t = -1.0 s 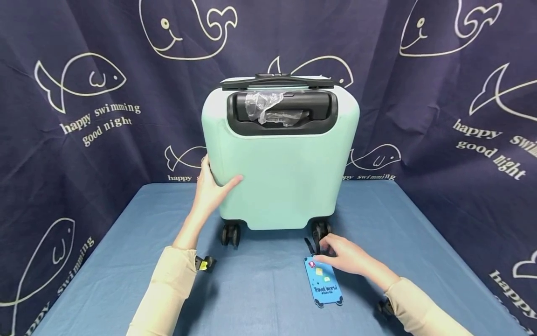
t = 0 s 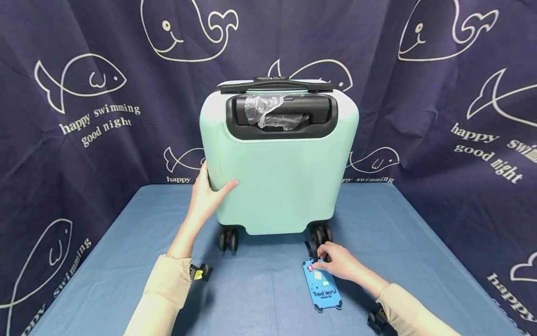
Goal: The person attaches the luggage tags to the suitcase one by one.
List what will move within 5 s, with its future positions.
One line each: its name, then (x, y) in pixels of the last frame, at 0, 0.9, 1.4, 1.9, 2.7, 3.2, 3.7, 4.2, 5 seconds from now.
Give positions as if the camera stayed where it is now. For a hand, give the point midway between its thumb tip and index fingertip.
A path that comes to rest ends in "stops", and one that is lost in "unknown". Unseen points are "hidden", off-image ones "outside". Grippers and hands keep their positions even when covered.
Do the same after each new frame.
blue luggage tag with black strap: (321, 284) (320, 285) (320, 284) (321, 281) (324, 276) (329, 267) (330, 257) (331, 249) (332, 235)
right hand: (321, 264) (319, 262) (321, 263) (320, 258) (329, 256) (333, 249) (335, 237) (336, 227) (338, 213)

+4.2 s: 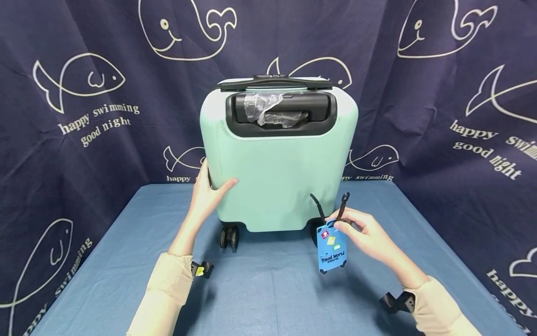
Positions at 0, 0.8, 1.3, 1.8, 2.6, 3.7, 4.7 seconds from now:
blue luggage tag with black strap: (331, 246) (332, 232) (332, 217) (336, 195) (348, 155) (332, 116) (312, 110)
right hand: (336, 224) (338, 210) (340, 192) (345, 167) (352, 121) (330, 83) (304, 78)

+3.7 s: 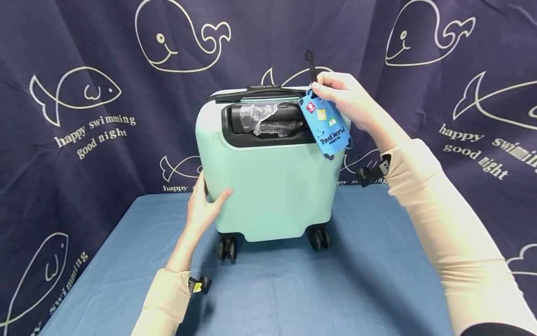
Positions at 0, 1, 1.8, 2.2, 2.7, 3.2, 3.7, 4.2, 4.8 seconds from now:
blue luggage tag with black strap: (325, 124) (306, 118) (300, 114) (303, 110) (300, 106) stops
left hand: (222, 177) (222, 177) (222, 177) (222, 177) (222, 177) (222, 177) (223, 179) (213, 171) (205, 128)
right hand: (322, 93) (297, 88) (293, 88) (295, 85) stops

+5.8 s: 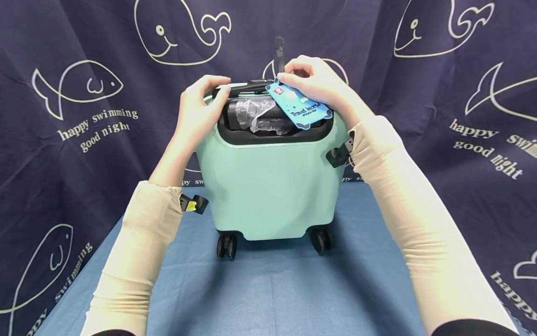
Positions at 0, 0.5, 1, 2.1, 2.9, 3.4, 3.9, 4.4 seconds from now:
left hand: (233, 83) (248, 70) (257, 64) (261, 71) (263, 71) (266, 70) (263, 66) (261, 70)

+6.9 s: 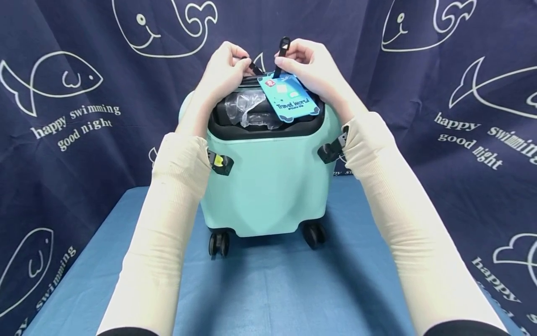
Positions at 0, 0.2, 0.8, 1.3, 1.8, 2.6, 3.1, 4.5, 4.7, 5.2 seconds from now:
blue luggage tag with black strap: (289, 96) (288, 96) (287, 96) (286, 97) (285, 97) (283, 100) (281, 101) (278, 104) stops
left hand: (252, 57) (252, 56) (262, 67) (258, 62) (258, 61) (258, 64) (261, 64) stops
right hand: (284, 61) (285, 61) (284, 57) (282, 58) (283, 57) (283, 53) (282, 54) (274, 60) (273, 58) (272, 55)

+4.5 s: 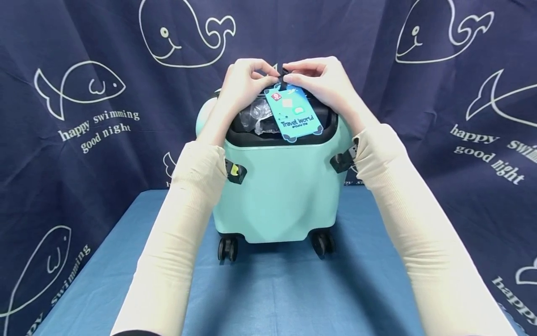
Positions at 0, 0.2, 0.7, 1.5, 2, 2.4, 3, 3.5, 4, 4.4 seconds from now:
blue luggage tag with black strap: (293, 113) (292, 112) (292, 111) (290, 111) (290, 111) (289, 109) (285, 109) stops

